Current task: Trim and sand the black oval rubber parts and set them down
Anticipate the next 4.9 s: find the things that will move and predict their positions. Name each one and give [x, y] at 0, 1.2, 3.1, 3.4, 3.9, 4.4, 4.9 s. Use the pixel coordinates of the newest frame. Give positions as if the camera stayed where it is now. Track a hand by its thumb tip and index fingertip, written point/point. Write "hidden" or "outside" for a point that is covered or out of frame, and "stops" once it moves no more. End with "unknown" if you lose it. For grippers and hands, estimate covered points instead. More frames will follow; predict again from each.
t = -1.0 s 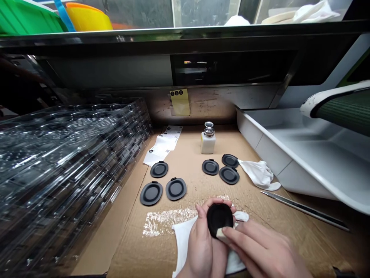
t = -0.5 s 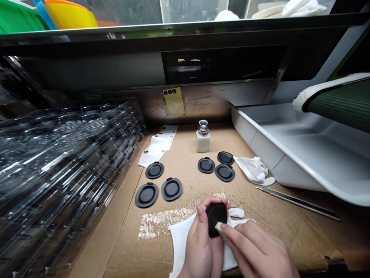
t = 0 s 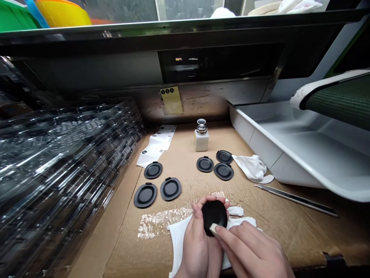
black oval rubber part: [214, 217] [222, 223] [159, 171] [166, 171] stops
black oval rubber part: hidden hidden hidden outside [367, 88] [215, 219] [216, 217]
beige half-round sanding pad: [217, 230] [225, 209] hidden [263, 203] [263, 203] [257, 202] [249, 210]
right hand: [232, 241]/[219, 230] [231, 215]/[221, 211] [169, 163]/[173, 158] [267, 105]/[270, 100] [338, 117]/[344, 78] [256, 208]/[250, 189] unknown

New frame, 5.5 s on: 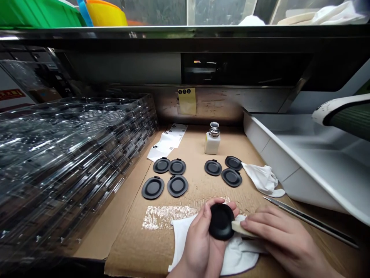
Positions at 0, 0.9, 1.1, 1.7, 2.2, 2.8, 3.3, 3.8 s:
beige half-round sanding pad: [244, 229] [241, 232] [230, 216] [236, 223] [236, 226] [231, 235] [226, 235] [259, 218]
left hand: [208, 202]/[221, 202] [200, 200]/[223, 201] [201, 201]/[223, 200] [198, 202]/[221, 200] [204, 203]/[227, 206] [205, 204]/[227, 206] [205, 203]/[226, 207] [205, 202]/[225, 201]
right hand: [257, 239]/[242, 228] [255, 240]/[239, 230] [247, 232]/[234, 213] [234, 222]/[229, 208] [249, 237]/[233, 226] [245, 251]/[227, 234] [241, 251]/[225, 234] [268, 231]/[259, 213]

